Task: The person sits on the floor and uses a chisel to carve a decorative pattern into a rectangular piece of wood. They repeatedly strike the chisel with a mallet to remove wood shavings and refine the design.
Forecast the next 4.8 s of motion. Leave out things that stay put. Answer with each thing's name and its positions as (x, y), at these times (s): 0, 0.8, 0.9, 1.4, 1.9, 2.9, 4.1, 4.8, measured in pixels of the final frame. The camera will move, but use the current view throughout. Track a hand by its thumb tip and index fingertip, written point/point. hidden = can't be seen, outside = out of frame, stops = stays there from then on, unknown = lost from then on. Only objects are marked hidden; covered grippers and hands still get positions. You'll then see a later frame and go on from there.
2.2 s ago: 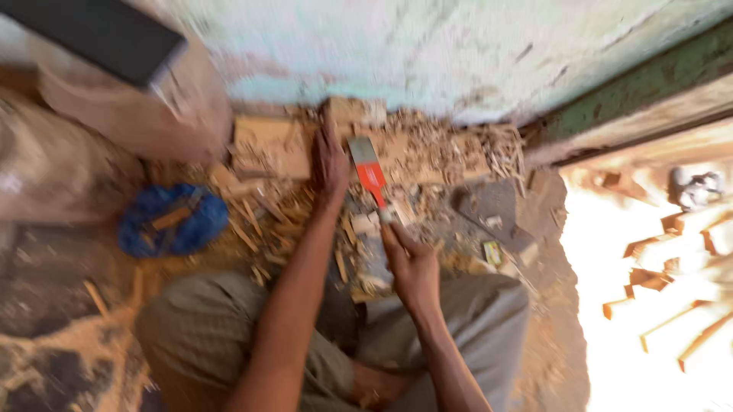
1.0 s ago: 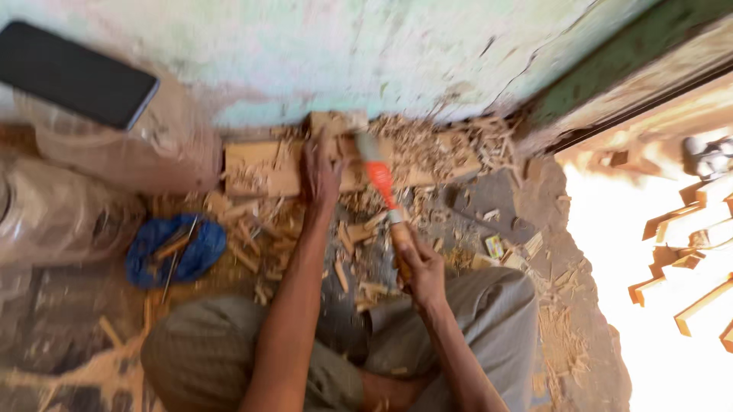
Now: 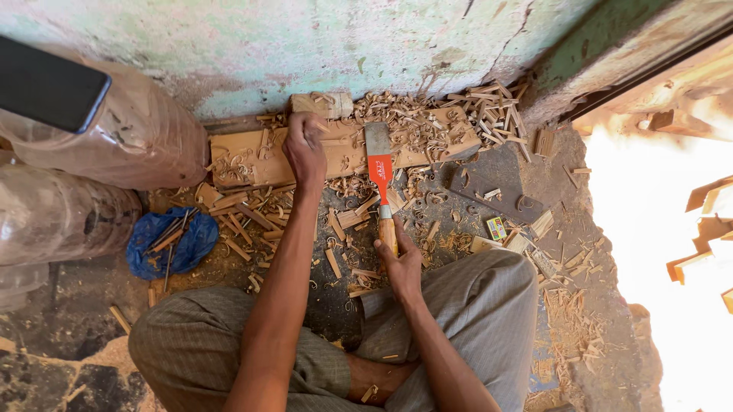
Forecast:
wide red chisel with wooden handle: (384, 197) (366, 190) (363, 191) (370, 197) (383, 197) stops
left hand: (313, 121)/(316, 118) outside outside outside (472, 349)/(478, 346) (426, 316)/(423, 294) (435, 315)/(427, 295) (434, 313)/(426, 292)
right hand: (378, 244)/(397, 216) (360, 232)/(376, 211) (358, 235)/(371, 216) (361, 236)/(368, 222) (482, 347)/(485, 323) (530, 360)/(527, 347) (540, 362)/(532, 350) (537, 324)/(533, 323)

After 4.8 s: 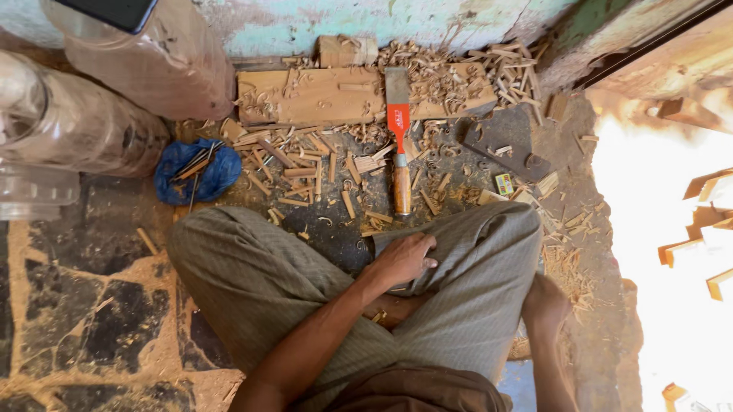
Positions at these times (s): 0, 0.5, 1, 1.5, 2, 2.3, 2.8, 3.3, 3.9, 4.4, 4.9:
right hand: (532, 285)/(528, 285) (534, 279)/(530, 276) (535, 280)/(531, 281) (536, 280)/(532, 284) (537, 273)/(533, 279) (534, 320)/(530, 316) (533, 312)/(529, 310) (531, 308)/(529, 311) (531, 331)/(525, 318) (536, 321)/(532, 319) (527, 198)/(525, 187)

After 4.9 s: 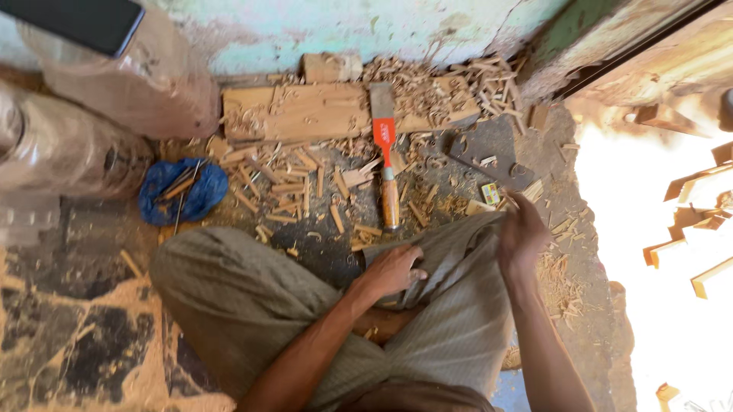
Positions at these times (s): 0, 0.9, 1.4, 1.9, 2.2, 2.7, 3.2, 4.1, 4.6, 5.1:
wide red chisel with wooden handle: (387, 159) (387, 159) (387, 159) (387, 159) (387, 159) (387, 159) (387, 159) (382, 161) (371, 173) (374, 178)
small wooden peg: (337, 219) (337, 219) (340, 217) (353, 206) (367, 174) (344, 151) (329, 95) (341, 95) stops
left hand: (426, 276)/(419, 257) (427, 292)/(416, 270) (293, 124)/(295, 121) (354, 156)/(350, 152) (372, 194)/(369, 174) (334, 155)/(335, 148) (326, 113)/(327, 105) (350, 116)/(319, 83) stops
right hand: (513, 207)/(511, 196) (429, 171)/(429, 168) (346, 233)/(347, 214) (367, 211)/(365, 202) (383, 180)/(390, 160) (396, 178)/(395, 172) (404, 188)/(404, 181) (391, 221)/(408, 190) (395, 220)/(399, 204) (397, 224)/(400, 209)

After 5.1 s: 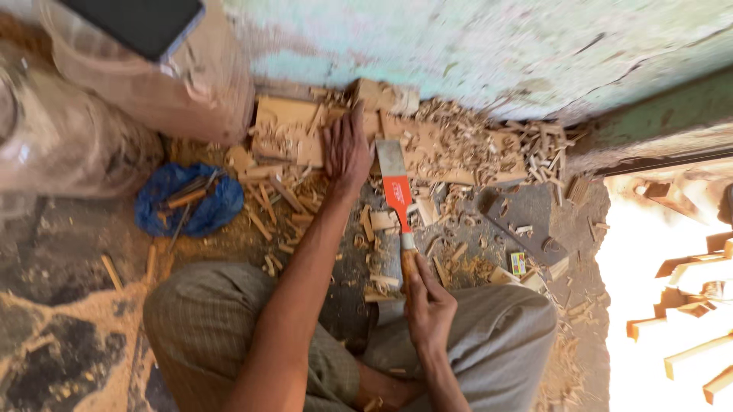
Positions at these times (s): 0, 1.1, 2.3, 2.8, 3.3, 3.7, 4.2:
wide red chisel with wooden handle: (404, 224) (409, 215) (396, 191) (430, 208) (423, 219) (422, 210) (406, 211)
left hand: (378, 139)/(355, 100) (377, 144)/(352, 101) (373, 146)/(356, 101) (364, 136)/(381, 116) (377, 142)/(375, 123) (379, 141)/(359, 100) (379, 137)/(358, 94)
right hand: (414, 273)/(418, 255) (419, 262)/(422, 242) (410, 231)/(409, 217) (432, 249)/(437, 230) (413, 263)/(428, 244) (416, 257)/(428, 236) (417, 256)/(419, 236)

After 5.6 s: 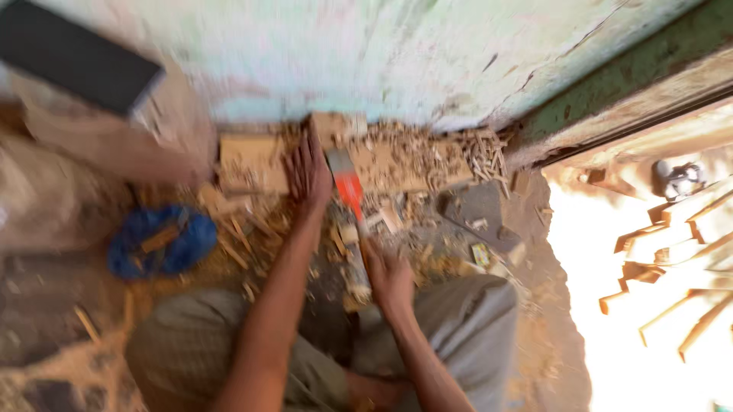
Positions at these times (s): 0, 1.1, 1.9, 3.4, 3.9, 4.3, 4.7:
wide red chisel with wooden handle: (359, 215) (386, 219) (366, 224) (406, 207) (395, 206) stops
small wooden peg: hidden (325, 148) (334, 146) (328, 143) (322, 136) (325, 126) (327, 131)
left hand: (317, 147)/(306, 107) (330, 165)/(313, 135) (328, 164)/(295, 127) (327, 157)/(327, 138) (316, 125)/(318, 122) (328, 143)/(322, 133) (323, 136)/(322, 130)
right hand: (367, 236)/(369, 241) (386, 270)/(399, 244) (382, 262)/(380, 246) (415, 247)/(414, 228) (403, 244)/(403, 227) (401, 242)/(402, 226) (397, 247)/(397, 232)

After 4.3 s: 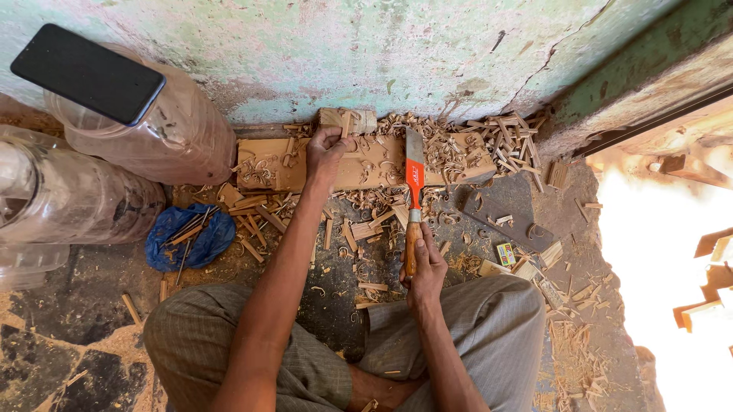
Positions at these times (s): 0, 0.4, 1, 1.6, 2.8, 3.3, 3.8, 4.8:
wide red chisel with wooden handle: (416, 201) (414, 201) (391, 203) (390, 200) (412, 199) (377, 202) (374, 195) (378, 211)
small wooden peg: (346, 124) (348, 129) hidden hidden (345, 140) (351, 141) hidden hidden
left hand: (349, 141)/(343, 130) (343, 134)/(343, 128) (391, 231)/(389, 222) (340, 140)/(340, 133) (347, 158)/(350, 151) (356, 155)/(321, 123) (348, 153)/(326, 122) (341, 153)/(321, 122)
right hand: (421, 240)/(424, 223) (418, 245)/(421, 230) (390, 235)/(388, 224) (387, 232)/(387, 220) (414, 236)/(419, 220) (387, 241)/(390, 224) (381, 228)/(384, 214) (391, 241)/(392, 228)

